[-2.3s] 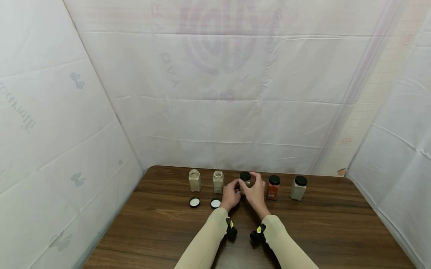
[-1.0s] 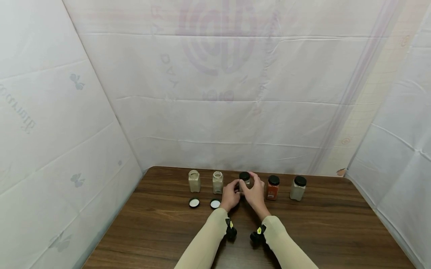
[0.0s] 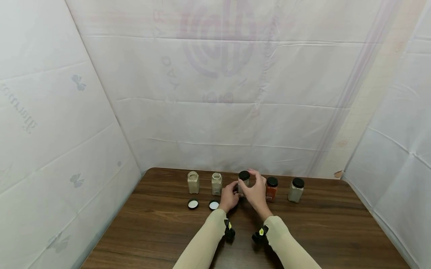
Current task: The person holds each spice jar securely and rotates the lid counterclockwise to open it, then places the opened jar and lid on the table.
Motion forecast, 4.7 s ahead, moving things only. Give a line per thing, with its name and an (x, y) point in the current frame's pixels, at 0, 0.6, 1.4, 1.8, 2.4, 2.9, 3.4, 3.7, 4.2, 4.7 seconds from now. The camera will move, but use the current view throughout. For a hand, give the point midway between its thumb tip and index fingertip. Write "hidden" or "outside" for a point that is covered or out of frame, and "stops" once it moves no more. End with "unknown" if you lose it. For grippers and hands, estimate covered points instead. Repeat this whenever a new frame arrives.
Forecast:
black jar lid with white lining: (244, 176) (249, 178) (252, 185) (251, 193) (250, 198) (248, 201) (244, 205) (243, 207) stops
right hand: (238, 176) (242, 178) (245, 185) (245, 193) (243, 199) (241, 201) (238, 205) (237, 207) (235, 208) (234, 208)

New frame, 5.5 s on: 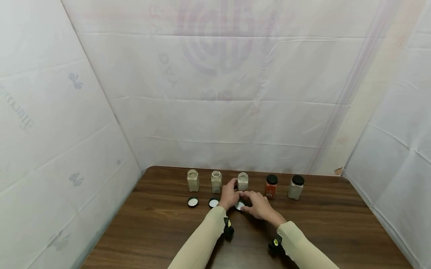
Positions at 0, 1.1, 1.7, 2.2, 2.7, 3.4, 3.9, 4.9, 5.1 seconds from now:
left hand: (235, 187) (236, 179) (238, 176) (238, 174) (242, 175) (250, 178) (256, 182) (261, 186) (261, 186)
right hand: (235, 202) (240, 187) (244, 186) (249, 184) (257, 186) (271, 187) (273, 186) (272, 181) (272, 180)

